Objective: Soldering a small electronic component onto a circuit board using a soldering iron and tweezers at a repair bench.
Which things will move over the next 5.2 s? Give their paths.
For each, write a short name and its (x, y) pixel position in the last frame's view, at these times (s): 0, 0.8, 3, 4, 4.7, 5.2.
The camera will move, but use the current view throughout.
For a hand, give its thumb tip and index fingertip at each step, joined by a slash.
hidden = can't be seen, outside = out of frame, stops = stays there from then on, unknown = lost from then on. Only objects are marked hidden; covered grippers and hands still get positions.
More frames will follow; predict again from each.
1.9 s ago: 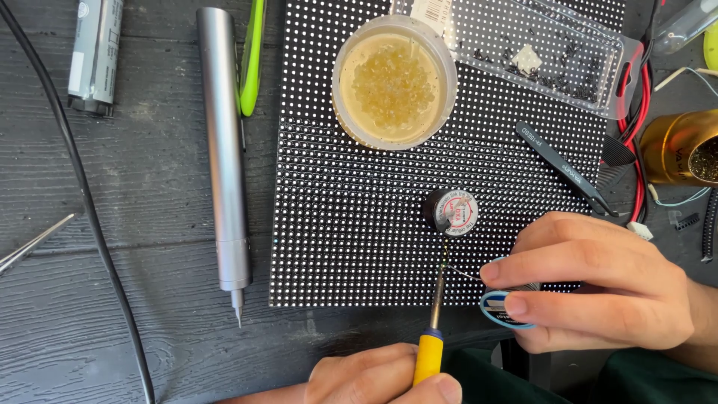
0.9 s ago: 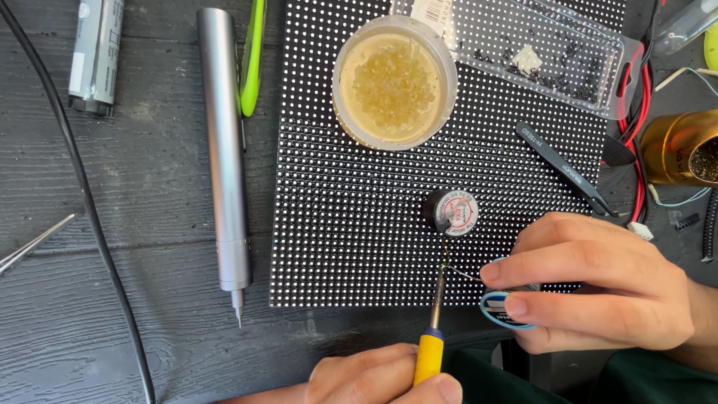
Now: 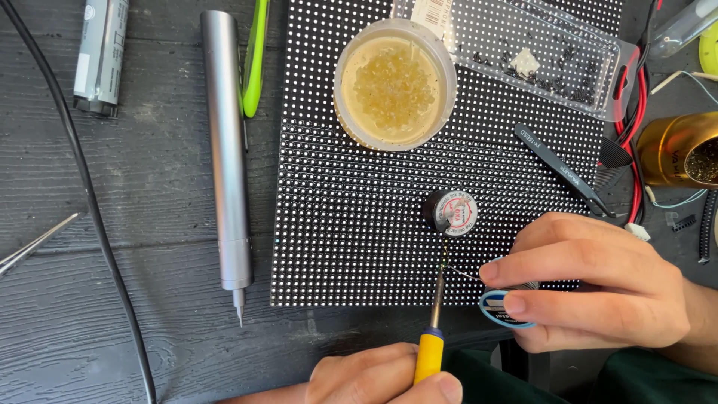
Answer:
yellow and blue soldering iron: (429, 357) (427, 357) (585, 341) outside outside outside
small blue spool of solder wire: (508, 306) (508, 306) outside outside stops
left hand: (440, 383)/(452, 372) (437, 391)/(449, 369) (540, 378)/(608, 372) outside outside outside
right hand: (521, 331)/(507, 301) (520, 331)/(505, 301) outside outside outside outside

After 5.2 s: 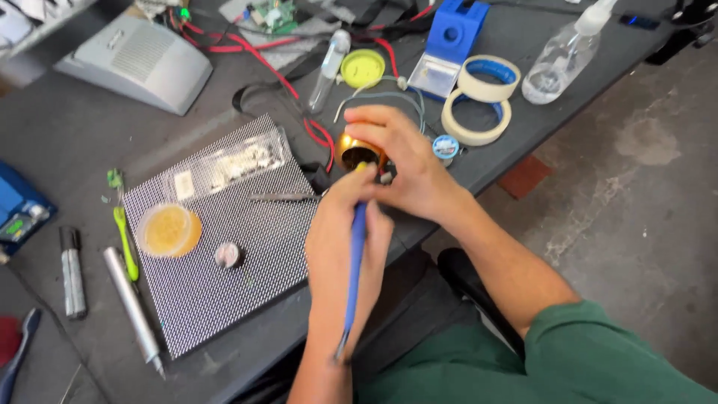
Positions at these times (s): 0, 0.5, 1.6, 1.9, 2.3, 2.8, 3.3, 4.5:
yellow and blue soldering iron: (360, 208) (155, 362) outside outside (123, 389) (128, 369) (166, 355) (212, 340)
black tweezers: (285, 198) (285, 198) (278, 198) (278, 157) (282, 144) (242, 178) (285, 241) (291, 247)
left hand: (370, 206)/(371, 190) (142, 395)/(133, 390) outside outside outside outside/(121, 393) (152, 394)/(155, 394) (210, 357)/(216, 341)
right hand: (349, 172)/(348, 129) (339, 154)/(345, 105) (256, 219)/(260, 213) (245, 198)/(251, 200) (251, 189)/(242, 198) (200, 235)/(190, 234) (239, 270)/(222, 259) (246, 276)/(230, 267)

